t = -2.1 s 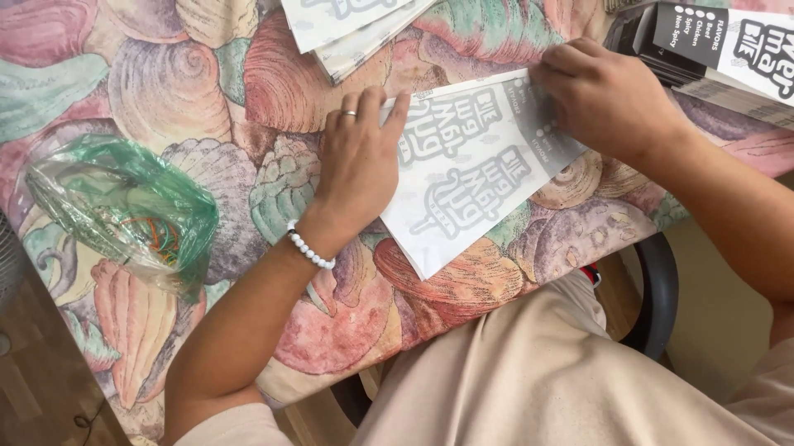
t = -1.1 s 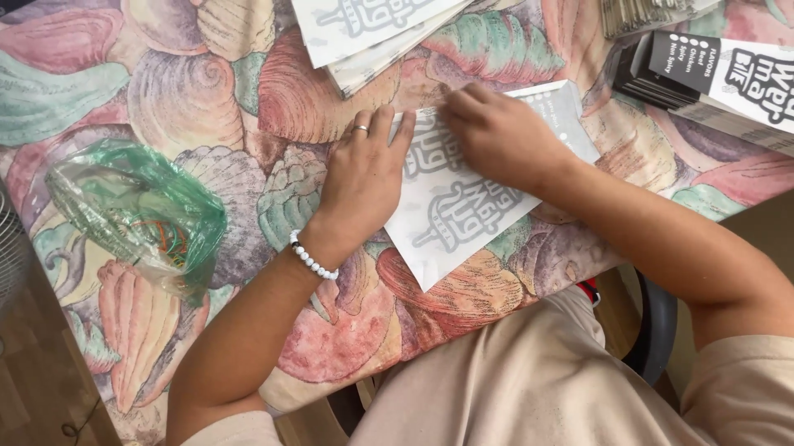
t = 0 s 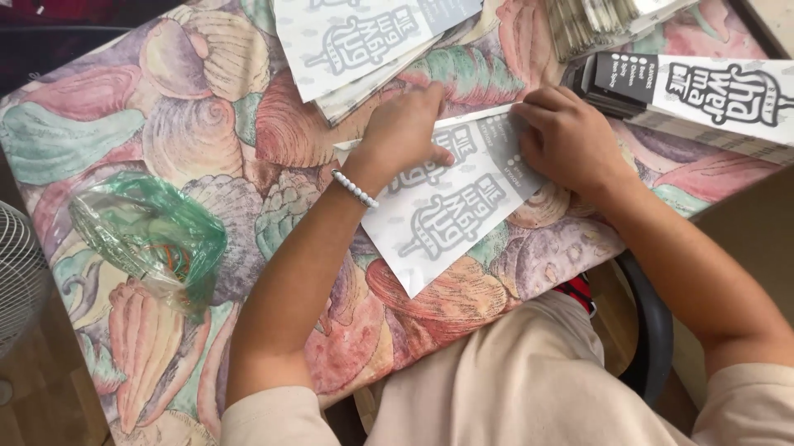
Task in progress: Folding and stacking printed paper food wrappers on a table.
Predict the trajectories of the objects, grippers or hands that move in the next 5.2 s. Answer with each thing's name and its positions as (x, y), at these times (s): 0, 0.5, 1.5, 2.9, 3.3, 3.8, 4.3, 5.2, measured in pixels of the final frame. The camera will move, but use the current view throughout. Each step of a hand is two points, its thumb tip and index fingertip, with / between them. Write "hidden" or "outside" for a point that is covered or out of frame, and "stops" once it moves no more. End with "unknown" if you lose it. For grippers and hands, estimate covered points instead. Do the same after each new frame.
printed paper shawarma wrapper: (449, 188) (474, 87) (441, 155) (458, 134) (461, 131) (464, 138) (456, 144) (459, 142)
left hand: (454, 164)/(435, 119) (424, 128)/(423, 103) (349, 151)/(351, 138) (381, 210)/(386, 204) (387, 212)/(383, 194) (387, 214)/(383, 203) (388, 210)/(386, 208) (378, 208)/(385, 210)
right hand: (524, 123)/(510, 111) (517, 127)/(511, 103) (436, 82)/(456, 91) (428, 181)/(420, 172) (431, 188)/(417, 168) (435, 181)/(425, 180) (428, 194)/(432, 192) (477, 181)/(461, 177)

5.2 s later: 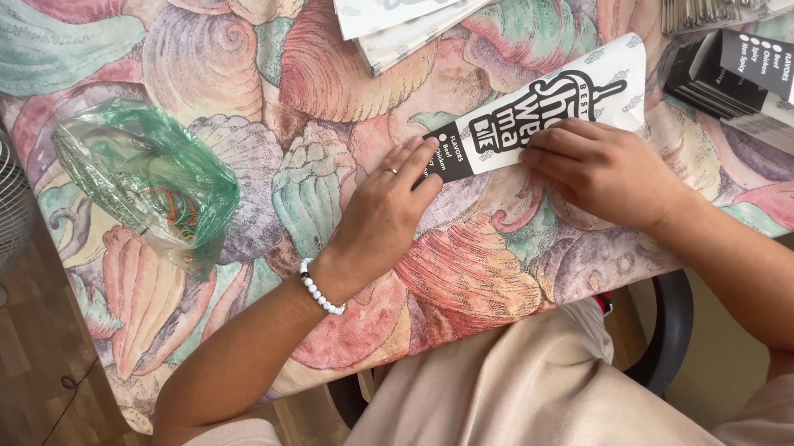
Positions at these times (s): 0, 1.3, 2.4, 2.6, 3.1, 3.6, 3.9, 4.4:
printed paper shawarma wrapper: (531, 119) (547, 117) (541, 118) (548, 116) (525, 118) (536, 115) (528, 117) (526, 116)
left hand: (421, 183)/(429, 187) (429, 186)/(437, 190) (421, 184)/(440, 182) (424, 185)/(439, 183) (417, 184)/(476, 172) stops
right hand: (538, 167)/(521, 160) (541, 163)/(528, 160) (501, 147)/(483, 127) (460, 121)/(487, 142) (617, 52)/(626, 66) (589, 165)/(573, 151) (583, 133)/(549, 110) (617, 52)/(606, 45)

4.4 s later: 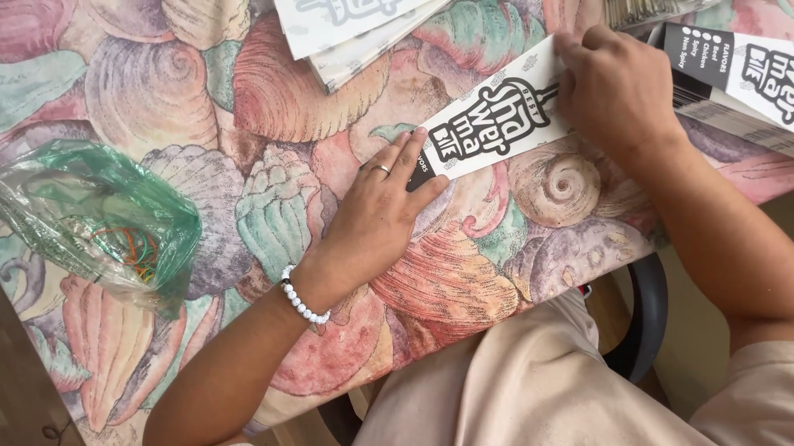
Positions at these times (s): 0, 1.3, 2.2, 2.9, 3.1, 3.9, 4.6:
printed paper shawarma wrapper: (486, 124) (488, 123) (649, 133) (781, 65) stops
printed paper shawarma wrapper: (347, 15) (347, 15) (347, 15) (347, 15) (347, 15) outside outside
left hand: (396, 199)/(447, 179) (426, 145)/(412, 127) (535, 144)/(556, 82) (360, 79)/(340, 31) (365, 69)/(318, 5) (325, 22)/(317, 15) (315, 14)/(310, 15)
right hand: (570, 52)/(559, 45) (544, 58)/(516, 68) (596, 98)/(619, 112) (508, 2)/outside (382, 49)/(343, 7) outside (348, 19)/(350, 3)

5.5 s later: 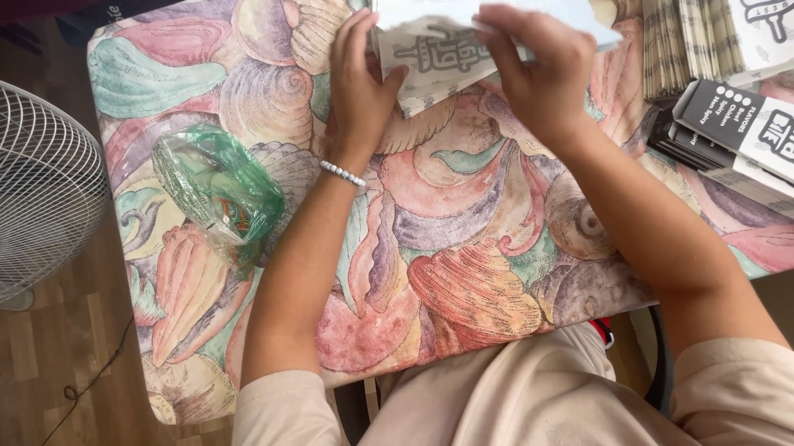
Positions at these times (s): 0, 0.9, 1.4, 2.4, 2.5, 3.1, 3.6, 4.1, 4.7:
printed paper shawarma wrapper: (490, 17) (498, 106) (505, 81) (511, 87) (508, 82) (512, 87) (522, 79) (513, 79) (510, 90)
left hand: (401, 66)/(373, 16) (425, 121)/(412, 86) (414, 87)/(419, 83) (422, 102)/(423, 83) (421, 97)/(422, 81) (421, 97)/(421, 75) (429, 99)/(424, 72) (420, 94)/(420, 78) (426, 98)/(426, 108)
right hand: (485, 24)/(483, 19) (574, 88)/(609, 26) (596, 83)/(632, 14) (581, 91)/(609, 33) (588, 84)/(609, 60) (591, 85)/(614, 37) (598, 89)/(615, 44) (590, 84)/(608, 62) (590, 87)/(605, 63)

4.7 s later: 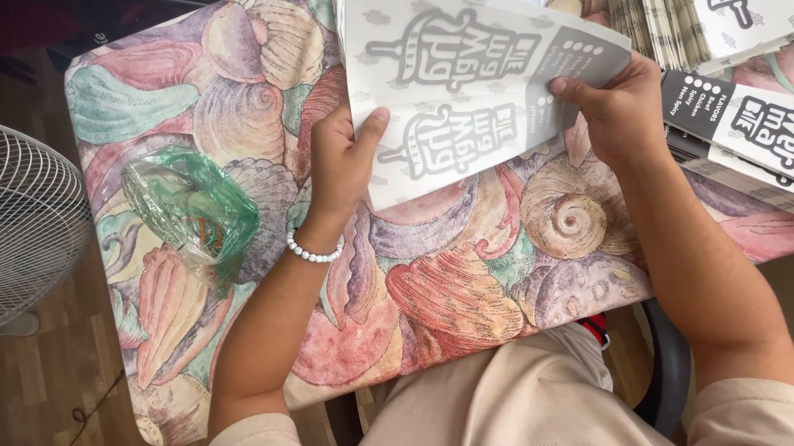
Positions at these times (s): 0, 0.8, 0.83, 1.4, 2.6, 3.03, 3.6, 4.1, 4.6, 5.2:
printed paper shawarma wrapper: (469, 97) (471, 82) (471, 82) (450, 93) (462, 193) (458, 194) (458, 196) (454, 197) (454, 196) (471, 196)
left hand: (384, 110)/(387, 120) (384, 116)/(388, 96) (384, 116)/(388, 97) (380, 120)/(386, 96) (379, 135)/(390, 131) (366, 139)/(372, 141) (376, 147)/(380, 141) (374, 149)/(378, 147) (331, 140)/(333, 158) (381, 168)/(394, 139)
right hand: (552, 87)/(564, 63) (539, 91)/(556, 66) (547, 77)/(572, 47) (506, 14)/(512, 17) (443, 125)/(440, 127) (447, 130)/(445, 134) (456, 144)/(425, 136) (448, 134)/(403, 133) (441, 136)/(394, 134) (494, 134)/(479, 128)

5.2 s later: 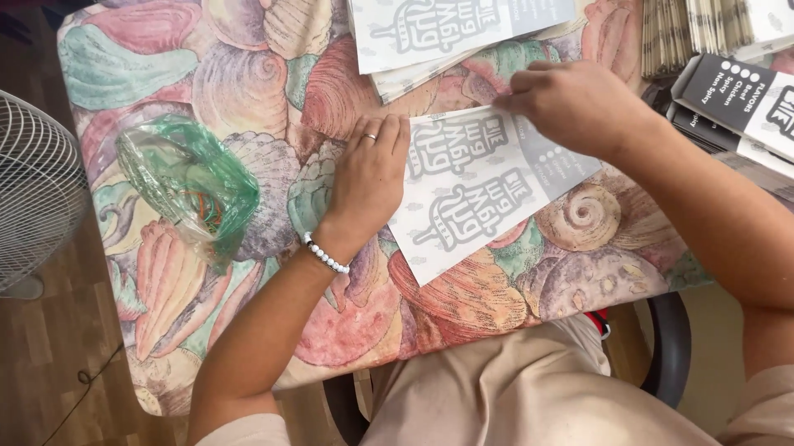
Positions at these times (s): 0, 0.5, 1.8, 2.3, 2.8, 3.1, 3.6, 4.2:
printed paper shawarma wrapper: (484, 183) (479, 183) (482, 186) (473, 187) (475, 186) (476, 183) (473, 188) (468, 185)
left hand: (390, 149)/(405, 119) (391, 147)/(408, 126) (405, 145)/(448, 110) (413, 155)/(451, 109) (391, 141)/(420, 117) (409, 149)/(437, 109) (411, 143)/(433, 118) (497, 147)/(494, 98)
right hand: (512, 118)/(496, 110) (540, 102)/(503, 102) (543, 130)/(515, 115) (519, 89)/(507, 99) (544, 115)/(552, 117) (457, 135)/(457, 128) (473, 130)/(473, 135) (558, 98)/(544, 123)

